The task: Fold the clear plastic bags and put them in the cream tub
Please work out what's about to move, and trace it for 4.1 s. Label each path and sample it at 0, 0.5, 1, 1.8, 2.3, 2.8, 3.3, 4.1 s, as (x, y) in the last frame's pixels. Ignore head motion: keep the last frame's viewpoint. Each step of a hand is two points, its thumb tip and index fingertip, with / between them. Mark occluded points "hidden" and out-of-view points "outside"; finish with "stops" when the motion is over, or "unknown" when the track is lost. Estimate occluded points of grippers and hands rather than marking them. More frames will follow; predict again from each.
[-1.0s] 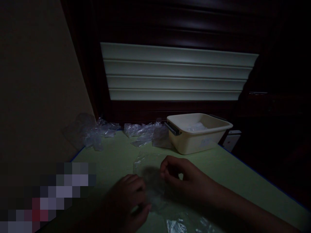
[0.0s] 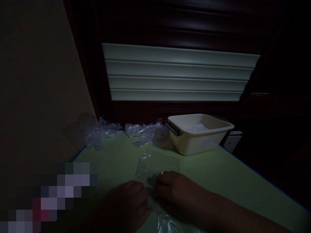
left hand: (147, 203)/(143, 212) (148, 222)/(145, 223) (154, 227)/(158, 214) (147, 219)/(153, 219) (149, 221)/(153, 219) (150, 207)/(150, 215) (149, 210)/(154, 213) (153, 212)/(152, 217)
right hand: (158, 196)/(159, 201) (158, 181)/(159, 186) (161, 179)/(161, 182) outside/(161, 232) (168, 228)/outside (163, 216)/(163, 215) outside/(157, 205) (169, 196)/(158, 178)

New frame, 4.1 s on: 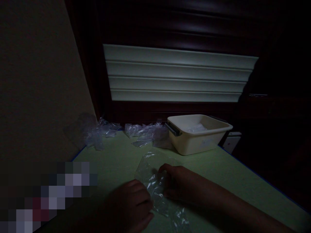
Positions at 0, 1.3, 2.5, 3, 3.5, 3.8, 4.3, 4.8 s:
clear plastic bag: (157, 190) (157, 188) (150, 185) (151, 185) (150, 182) (150, 179) stops
left hand: (152, 211)/(151, 215) (152, 220)/(150, 222) unknown
right hand: (168, 195)/(158, 178) (166, 175)/(165, 176) (167, 220)/(165, 222) (167, 210)/(164, 216) (173, 216)/(159, 206) (165, 209)/(164, 212) (160, 210)/(161, 191) (162, 210)/(164, 200)

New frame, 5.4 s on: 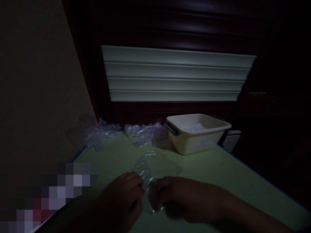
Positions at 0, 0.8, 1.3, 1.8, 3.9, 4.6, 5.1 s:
clear plastic bag: (153, 180) (152, 185) (153, 190) (156, 191) stops
left hand: (139, 196)/(143, 203) (135, 180)/(139, 184) (137, 183)/(137, 191) (129, 171)/(132, 169) (128, 171)/(134, 174) (129, 178)/(136, 180) (130, 179)/(134, 182)
right hand: (175, 209)/(153, 218) (161, 199)/(157, 201) (172, 191)/(162, 196) (168, 157)/(165, 153) (167, 163)/(166, 165) (156, 169)/(145, 167) (164, 173)/(153, 173)

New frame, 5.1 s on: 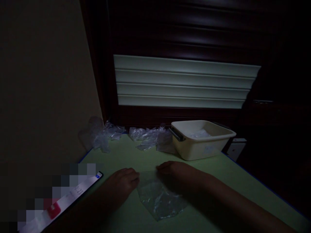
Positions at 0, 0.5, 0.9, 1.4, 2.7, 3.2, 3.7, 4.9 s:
clear plastic bag: (160, 193) (161, 191) (160, 191) (160, 186) (160, 183) (159, 183) (157, 189) (157, 191)
left hand: (134, 180)/(138, 184) (136, 178)/(144, 177) (140, 179)/(136, 185) (139, 176)/(137, 158) (140, 184)/(139, 180) (136, 180)/(136, 183) (136, 180)/(138, 187) (130, 207)/(140, 203)
right hand: (168, 177)/(157, 176) (172, 166)/(171, 166) (174, 170)/(171, 167) (170, 160)/(174, 162) (170, 171)/(174, 168) (171, 177)/(176, 173) (180, 172)/(172, 173) (167, 220)/(152, 202)

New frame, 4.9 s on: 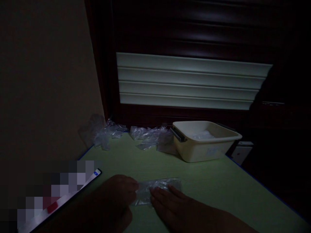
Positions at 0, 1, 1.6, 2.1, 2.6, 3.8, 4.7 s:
clear plastic bag: (155, 192) (157, 193) (157, 189) (156, 190) (154, 189) (155, 179) (151, 182)
left hand: (127, 207)/(137, 204) (138, 215)/(147, 204) (140, 215)/(145, 204) (134, 214)/(148, 217) (131, 207)/(149, 205) (146, 191)/(146, 198) (145, 189)/(145, 187)
right hand: (164, 223)/(150, 203) outside/(162, 188) (166, 205)/(159, 201) (169, 187)/(157, 187) (168, 195)/(159, 200) (162, 191)/(160, 195) (162, 194)/(154, 183)

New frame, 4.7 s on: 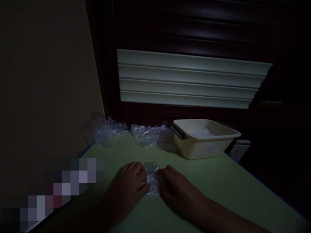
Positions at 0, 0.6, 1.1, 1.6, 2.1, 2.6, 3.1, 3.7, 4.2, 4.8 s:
clear plastic bag: (152, 178) (151, 177) (153, 178) (151, 177) (153, 179) (156, 179) (154, 187) (148, 191) (154, 188) (160, 196)
left hand: (146, 185)/(146, 183) (150, 191)/(149, 189) (150, 193)/(150, 189) (148, 194)/(151, 193) (142, 190)/(150, 191) (144, 186)/(149, 186) (143, 181)/(149, 182) (143, 180)/(146, 179) (148, 198)/(149, 201) (150, 193)/(153, 195)
right hand: (163, 189)/(155, 179) (159, 192)/(152, 188) (170, 184)/(161, 184) (163, 190)/(153, 192) (165, 191)/(157, 189) (164, 184)/(161, 190) (161, 187)/(160, 188) (159, 206)/(155, 207) (161, 186)/(156, 186) (165, 188)/(162, 187)

